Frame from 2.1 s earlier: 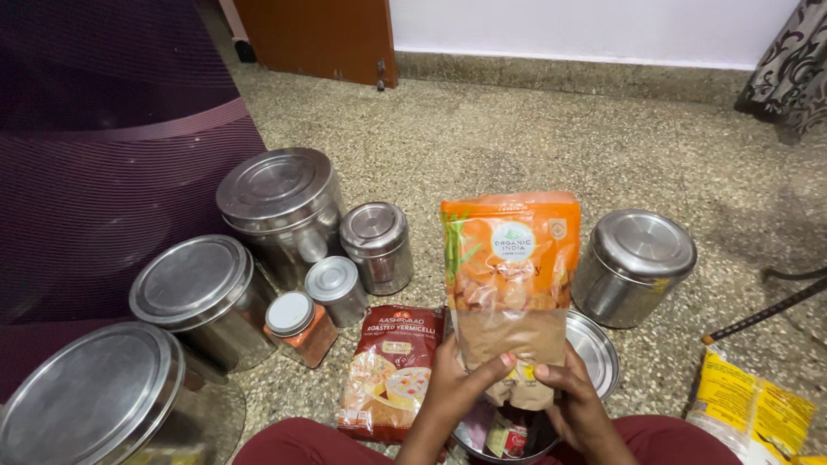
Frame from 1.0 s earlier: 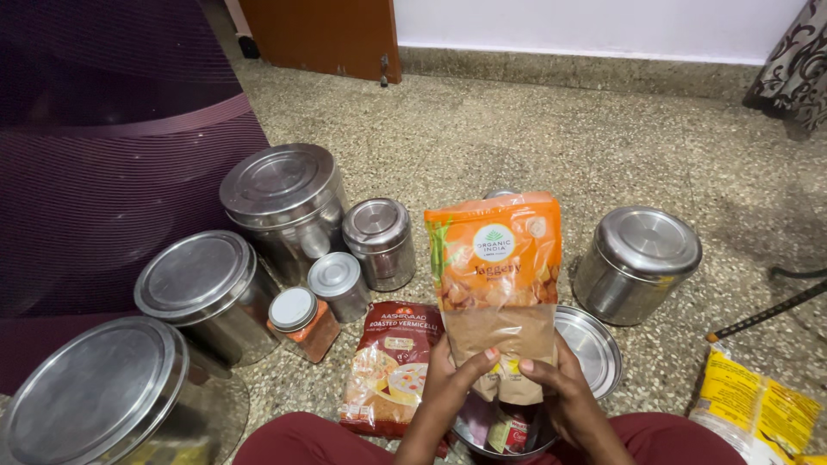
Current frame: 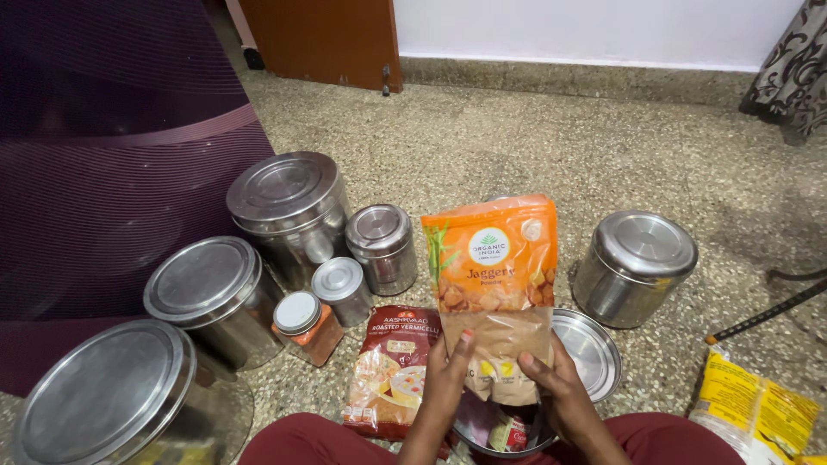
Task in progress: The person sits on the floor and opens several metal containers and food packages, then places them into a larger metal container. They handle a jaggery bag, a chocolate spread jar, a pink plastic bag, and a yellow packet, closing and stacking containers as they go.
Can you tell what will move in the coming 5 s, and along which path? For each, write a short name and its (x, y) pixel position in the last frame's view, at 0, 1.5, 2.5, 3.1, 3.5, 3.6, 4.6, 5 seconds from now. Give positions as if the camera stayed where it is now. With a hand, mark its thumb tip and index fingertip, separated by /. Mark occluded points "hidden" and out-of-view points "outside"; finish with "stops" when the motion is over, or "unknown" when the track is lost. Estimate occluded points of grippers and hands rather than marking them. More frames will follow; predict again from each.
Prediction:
orange jaggery pouch: (495, 297) (541, 296) (688, 343) (679, 334) stops
brown cocoa jar: (509, 430) (509, 430) (509, 430) (509, 413) (479, 409) (479, 411) (506, 341) (504, 335)
brown jar lid: (519, 400) (519, 400) (519, 400) hidden hidden hidden (536, 305) (526, 299)
left hand: (467, 335)/(475, 325) (483, 300)/(505, 307) (497, 319)/(501, 308) (443, 350)/(452, 312) (445, 361)/(451, 325) (445, 359)/(450, 323) (480, 334)/(483, 308) (490, 347)/(493, 319)
right hand: (526, 354)/(520, 322) (595, 307)/(571, 296) (697, 356)/(729, 344) (506, 378)/(510, 362) (491, 435)/(478, 401) (484, 437)/(468, 404) (555, 321)/(546, 304) (563, 308)/(540, 301)

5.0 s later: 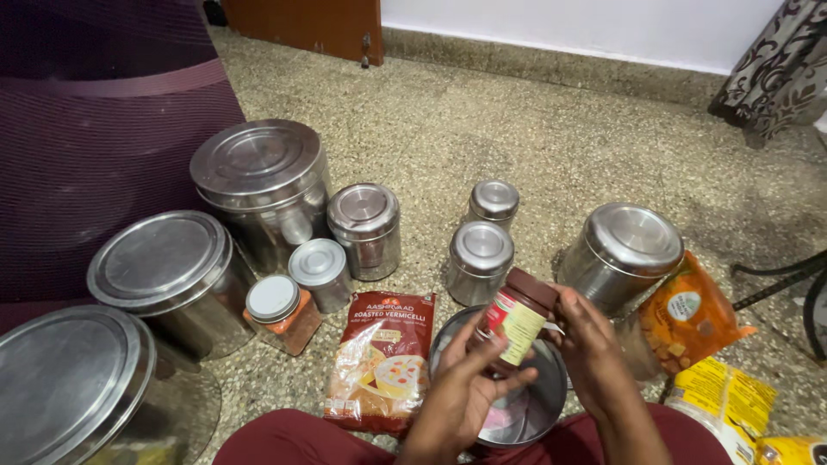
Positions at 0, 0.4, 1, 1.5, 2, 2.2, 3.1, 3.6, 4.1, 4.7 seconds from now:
brown cocoa jar: (512, 328) (531, 327) (528, 331) (527, 330) (525, 331) (520, 331) (507, 334) (499, 361) (497, 391) (489, 389)
brown jar lid: (531, 289) (548, 274) (544, 273) (541, 273) (538, 277) (534, 276) (530, 290) (516, 325) (518, 359) (512, 372)
left hand: (496, 340)/(494, 309) (491, 322)/(540, 325) (481, 324)/(547, 329) (480, 323)/(545, 332) (480, 324)/(539, 331) (478, 325)/(535, 330) (527, 357)/(498, 303) (513, 377)/(484, 310) (520, 420)/(515, 350) (507, 419)/(495, 349)
right hand: (569, 299)/(541, 290) (583, 305)/(547, 282) (578, 301)/(545, 283) (574, 302)/(541, 285) (571, 303)/(535, 294) (567, 302)/(534, 294) (560, 315)/(548, 286) (506, 336)/(523, 302) (496, 381)/(512, 336) (503, 412)/(493, 343)

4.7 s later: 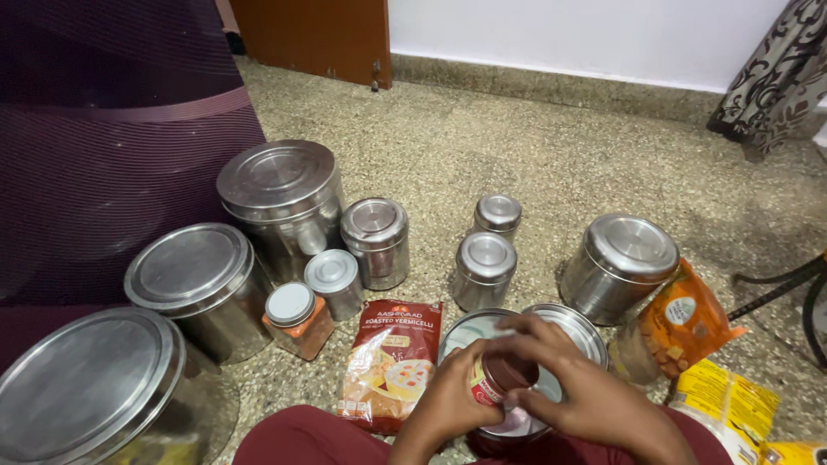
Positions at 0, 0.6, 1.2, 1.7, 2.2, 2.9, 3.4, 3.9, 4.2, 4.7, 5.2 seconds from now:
brown cocoa jar: (491, 382) (499, 393) (492, 377) (493, 381) (493, 379) (483, 352) (481, 353) (486, 354) (494, 354) (482, 348) (486, 356)
brown jar lid: (510, 363) (523, 380) (519, 364) (565, 318) (574, 327) (547, 404) (548, 413) (552, 409) (555, 406) (559, 402) (542, 357)
left hand: (508, 411)/(496, 347) (507, 433)/(522, 369) (499, 409)/(491, 339) (508, 418)/(504, 346) (507, 410)/(504, 342) (487, 384)/(487, 322) (485, 383)/(485, 325) (496, 386)/(490, 324) (506, 387)/(499, 325) (494, 380)/(481, 315) (506, 390)/(493, 328)
right hand: (502, 399)/(492, 336) (533, 407)/(510, 383) (537, 391)/(503, 355) (569, 355)/(578, 293) (581, 351)/(593, 294) (544, 430)/(516, 343) (543, 444)/(524, 357) (638, 452)/(571, 358) (615, 445)/(563, 354) (545, 432)/(523, 344) (536, 392)/(540, 323)

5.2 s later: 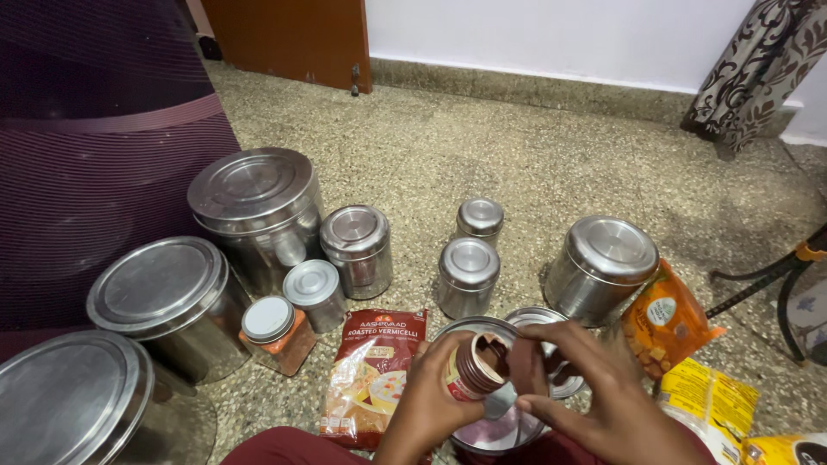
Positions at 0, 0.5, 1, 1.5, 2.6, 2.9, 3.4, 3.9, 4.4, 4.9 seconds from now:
brown cocoa jar: (470, 369) (474, 384) (485, 385) (488, 391) (486, 384) (503, 385) (494, 371) (493, 357) (494, 357) (504, 359)
brown jar lid: (527, 369) (496, 374) (507, 372) (510, 380) (501, 352) (519, 343) (505, 327) (500, 312) (504, 313) (517, 316)
left hand: (492, 403)/(477, 339) (490, 417)/(477, 349) (495, 424)/(487, 360) (500, 428)/(490, 358) (507, 414)/(485, 355) (527, 447)/(515, 340) (524, 422)/(493, 332) (526, 406)/(492, 320) (527, 406)/(495, 319) (537, 413)/(476, 310)
right hand: (522, 406)/(524, 334) (509, 403)/(479, 355) (507, 388)/(497, 333) (505, 363)/(521, 342) (491, 356)/(510, 308) (516, 328)/(524, 300) (558, 328)/(556, 319) (551, 338)/(556, 325) (547, 339)/(540, 322) (522, 345)/(532, 311)

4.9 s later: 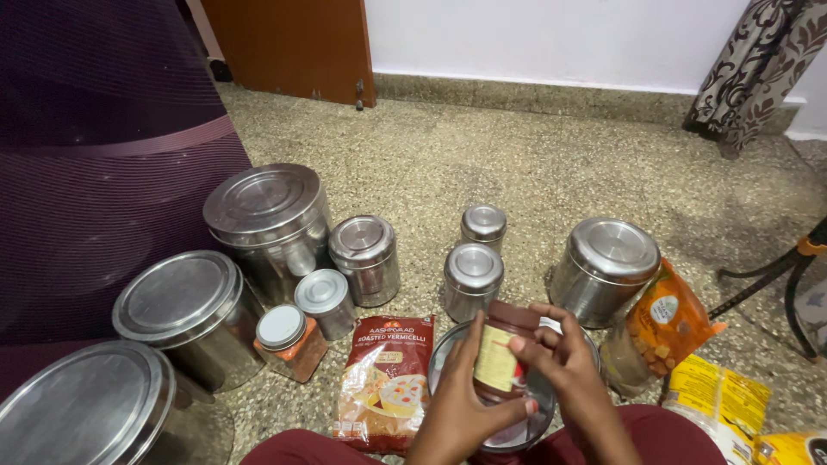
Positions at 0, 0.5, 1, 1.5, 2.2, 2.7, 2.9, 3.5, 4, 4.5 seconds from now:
brown cocoa jar: (503, 358) (507, 357) (578, 328) (565, 353) (556, 354) stops
brown jar lid: (513, 315) (514, 312) (610, 311) (567, 341) (554, 342) stops
knotted white plastic bag: hidden hidden (487, 383) (487, 383) (483, 385) (480, 386) (495, 359) (534, 333) (550, 314) (550, 302)
left hand: (533, 407)/(473, 311) (525, 410)/(482, 312) (448, 354)/(429, 319) (436, 356)/(433, 342) (447, 356)/(449, 346) (437, 358)/(440, 347) (436, 352)/(436, 343) (436, 346)/(434, 337) (438, 354)/(427, 333) (434, 358)/(433, 343)
right hand: (518, 342)/(529, 310) (539, 331)/(523, 313) (589, 327)/(614, 293) (560, 365)/(570, 327) (479, 388)/(468, 370) (502, 379)/(485, 363) (520, 349)/(504, 326) (545, 321)/(528, 306) (572, 304)/(568, 275) (569, 299)/(568, 279)

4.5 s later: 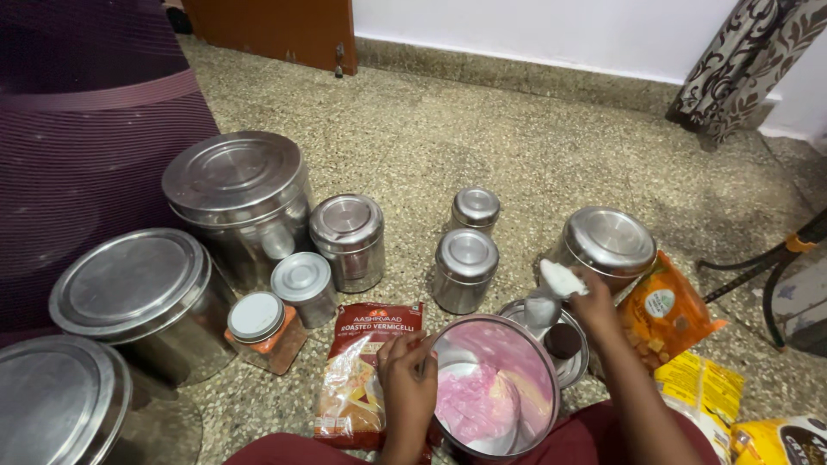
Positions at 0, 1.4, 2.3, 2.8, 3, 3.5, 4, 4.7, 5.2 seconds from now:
knotted white plastic bag: (550, 297) hidden hidden (501, 309) stops
pink plastic bag: (478, 402) (492, 352) (511, 317) (546, 353) (555, 334) (551, 326) (548, 328) (531, 340) (485, 346)
left hand: (433, 356)/(431, 340) (437, 351)/(435, 338) (427, 348)/(431, 341) (416, 342)/(433, 330) (419, 341)/(435, 327) (441, 349)/(450, 327) (465, 379)/(460, 338) (450, 359)/(458, 339) (442, 355)/(453, 333)
right hand: (568, 294)/(567, 273) (538, 327)/(528, 304) (572, 299)/(555, 287) (591, 302)/(575, 289) (612, 287)/(585, 275) (621, 277)/(589, 268) (639, 278)/(603, 260) (595, 299)/(597, 293) (527, 354)/(508, 350)

